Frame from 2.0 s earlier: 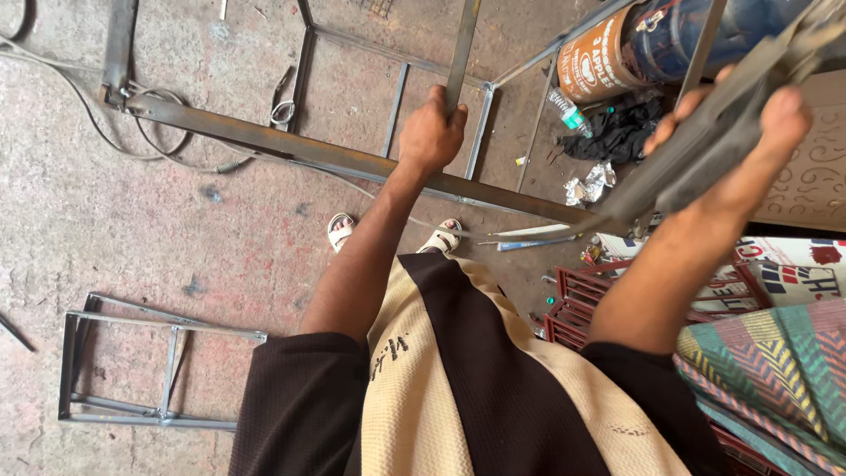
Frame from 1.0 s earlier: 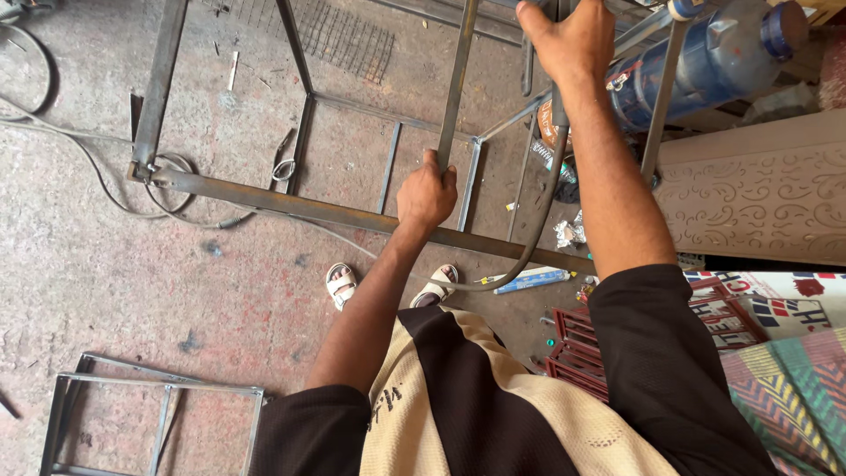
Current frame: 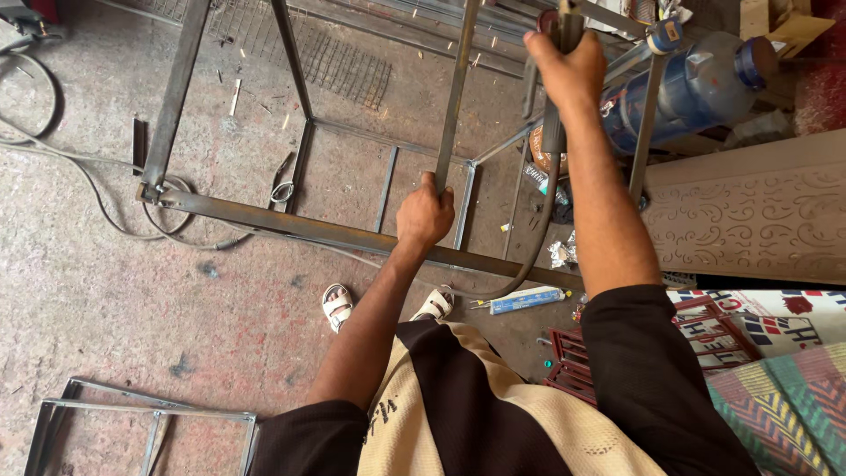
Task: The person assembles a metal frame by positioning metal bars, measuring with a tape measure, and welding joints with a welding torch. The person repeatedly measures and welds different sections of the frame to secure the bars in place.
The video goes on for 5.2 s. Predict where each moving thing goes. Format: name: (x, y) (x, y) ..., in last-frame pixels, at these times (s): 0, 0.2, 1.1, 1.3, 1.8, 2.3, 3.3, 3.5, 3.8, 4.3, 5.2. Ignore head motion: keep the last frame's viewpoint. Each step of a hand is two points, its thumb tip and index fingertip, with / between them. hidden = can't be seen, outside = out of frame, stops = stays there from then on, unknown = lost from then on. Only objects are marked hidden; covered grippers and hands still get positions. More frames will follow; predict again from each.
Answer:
black welding electrode holder: (559, 66) (556, 57) (546, 58) (542, 61) (536, 58) (537, 84) (536, 72) (537, 70) (544, 98) (538, 77) (528, 98)
right hand: (535, 38)/(559, 41) (523, 40)/(558, 41) (511, 42)/(546, 36) (501, 49)/(558, 5) (495, 59)/(549, 15) (533, 40)/(529, 59) (498, 60)/(529, 57) (505, 57)/(528, 61) (558, 47)/(541, 78) (508, 60)/(529, 66) (527, 56)/(523, 74)

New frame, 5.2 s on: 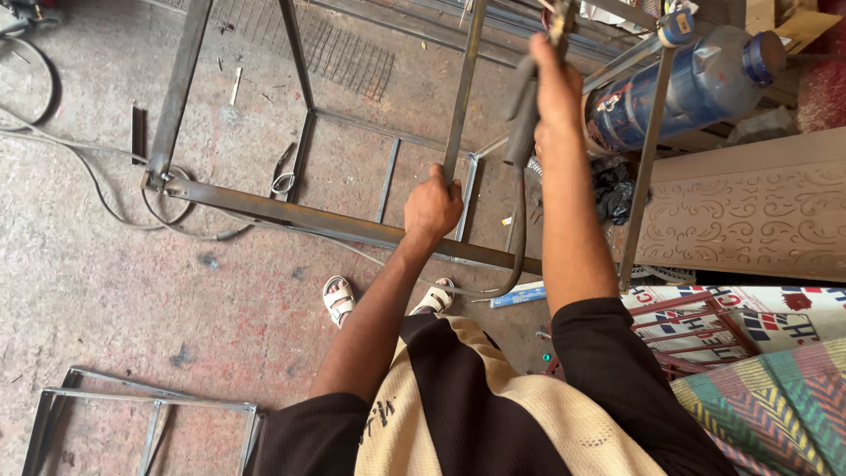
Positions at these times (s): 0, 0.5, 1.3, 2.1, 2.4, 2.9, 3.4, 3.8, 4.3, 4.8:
black welding electrode holder: (534, 90) (579, 133) (593, 475) (585, 440) (585, 442) (594, 444) (595, 437) (590, 436) (589, 435) (596, 452)
right hand: (534, 47)/(529, 65) (587, 92)/(584, 97) (570, 449)/(601, 459) (563, 416)/(593, 425) (567, 421)/(590, 429) (609, 430)/(607, 432) (590, 414)/(594, 422) (583, 414)/(589, 424) (582, 413)/(589, 419) (613, 433)/(604, 432)

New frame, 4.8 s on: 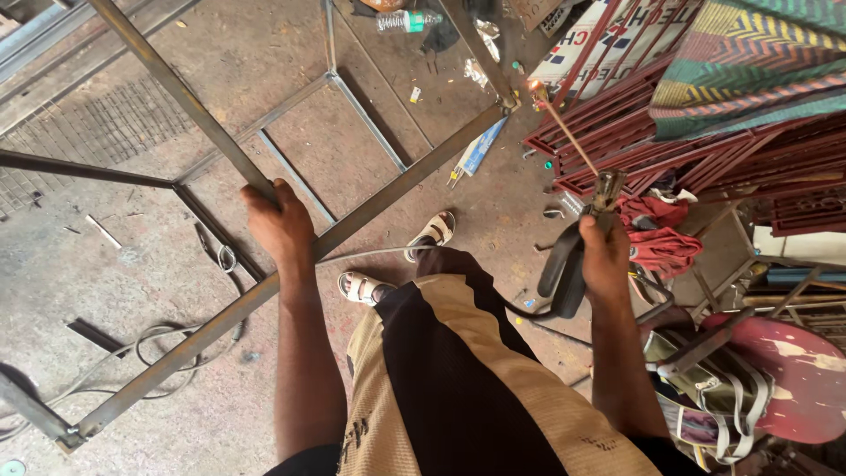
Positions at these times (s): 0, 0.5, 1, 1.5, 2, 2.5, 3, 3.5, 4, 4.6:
black welding electrode holder: (584, 245) (564, 238) (562, 242) (561, 239) (560, 240) (567, 234) (559, 232) (558, 228) (560, 225) (569, 225)
left hand: (276, 182)/(266, 190) (276, 180)/(264, 188) (275, 178)/(264, 184) (275, 172)/(264, 181) (275, 173)/(266, 181) (276, 170)/(264, 179) (276, 171)/(265, 179) (277, 165)/(256, 167) (277, 160)/(253, 169) (276, 164)/(266, 172)
right hand: (582, 218)/(579, 222) (542, 227)/(554, 222) (541, 232)/(553, 227) (538, 231)/(549, 222) (538, 230)/(553, 220) (548, 222)/(561, 217) (538, 222)/(552, 220) (537, 219)/(549, 213) (537, 217)/(553, 206) (547, 211)/(562, 205)

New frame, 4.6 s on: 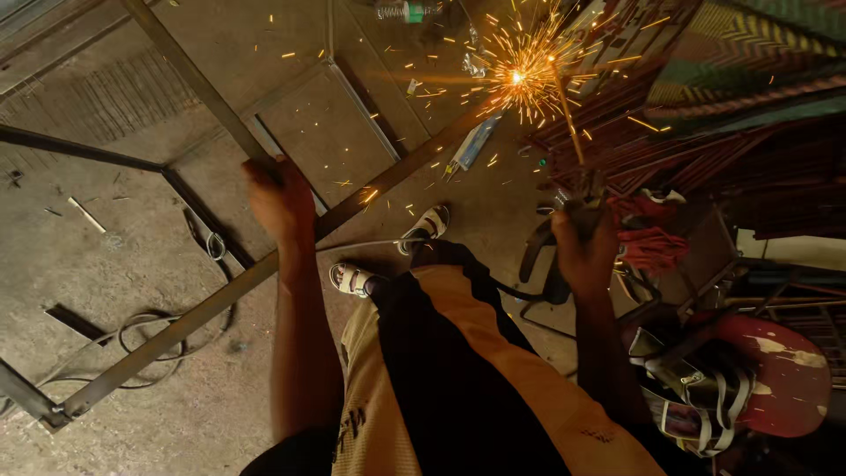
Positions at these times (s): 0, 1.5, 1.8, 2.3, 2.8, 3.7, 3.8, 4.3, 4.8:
black welding electrode holder: (576, 230) (572, 226) (613, 205) outside outside outside outside outside outside
left hand: (279, 157)/(269, 164) (285, 154)/(270, 160) (294, 157)/(279, 159) (299, 154)/(286, 162) (296, 146)/(285, 158) (294, 139)/(285, 151) stops
right hand: (555, 215)/(570, 208) (548, 216)/(564, 206) (604, 184)/(608, 181) outside outside outside outside outside outside

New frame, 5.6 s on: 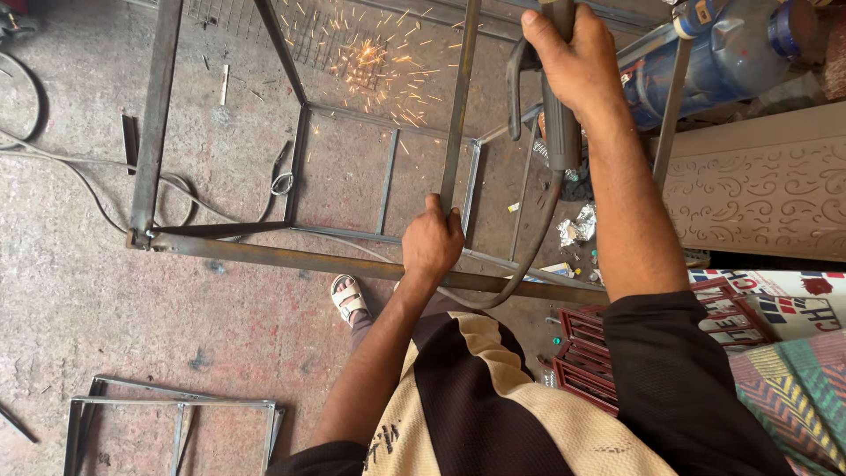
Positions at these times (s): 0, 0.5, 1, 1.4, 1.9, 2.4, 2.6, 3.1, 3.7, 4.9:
black welding electrode holder: (559, 71) (554, 72) (555, 74) (558, 77) (647, 170) (575, 281) (569, 276) (565, 266) (565, 275) (580, 276)
left hand: (454, 209)/(437, 208) (456, 210)/(439, 206) (456, 211)/(441, 208) (458, 212)/(439, 205) (450, 214)/(432, 206) (459, 208)/(440, 200) (462, 207)/(441, 195) (444, 243)/(430, 227) (442, 244)/(426, 220) (446, 254)/(431, 252)
right hand: (528, 19)/(546, 21) (528, 22)/(547, 19) (525, 20)/(540, 17) (532, 21)/(540, 26) (655, 104)/(651, 102) (577, 250)/(576, 249) (573, 251)/(571, 252) (556, 243)/(562, 243) (560, 243)/(565, 245) (580, 241)/(588, 247)

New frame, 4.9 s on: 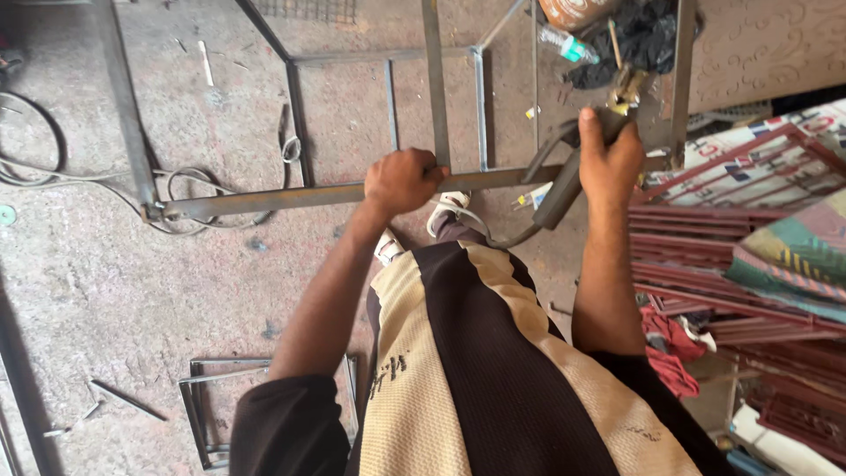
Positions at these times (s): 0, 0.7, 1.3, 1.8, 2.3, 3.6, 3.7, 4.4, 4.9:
black welding electrode holder: (591, 148) (585, 132) (628, 127) (637, 88) (617, 91) (637, 150) (637, 150) (637, 150) hidden
blue tape measure: hidden hidden hidden hidden hidden hidden hidden (448, 228) (542, 186)
left hand: (445, 171)/(431, 176) (436, 167)/(423, 172) (436, 168)/(422, 172) (434, 174)/(422, 175) (433, 175)/(421, 177) (442, 201)/(433, 199) (444, 200)/(433, 200) (430, 206)/(443, 213) (208, 224)/(209, 217)
right hand: (585, 113)/(598, 120) (550, 158)/(609, 133) (605, 158)/(659, 128) (617, 121)/(659, 87) (614, 128)/(639, 98) unknown

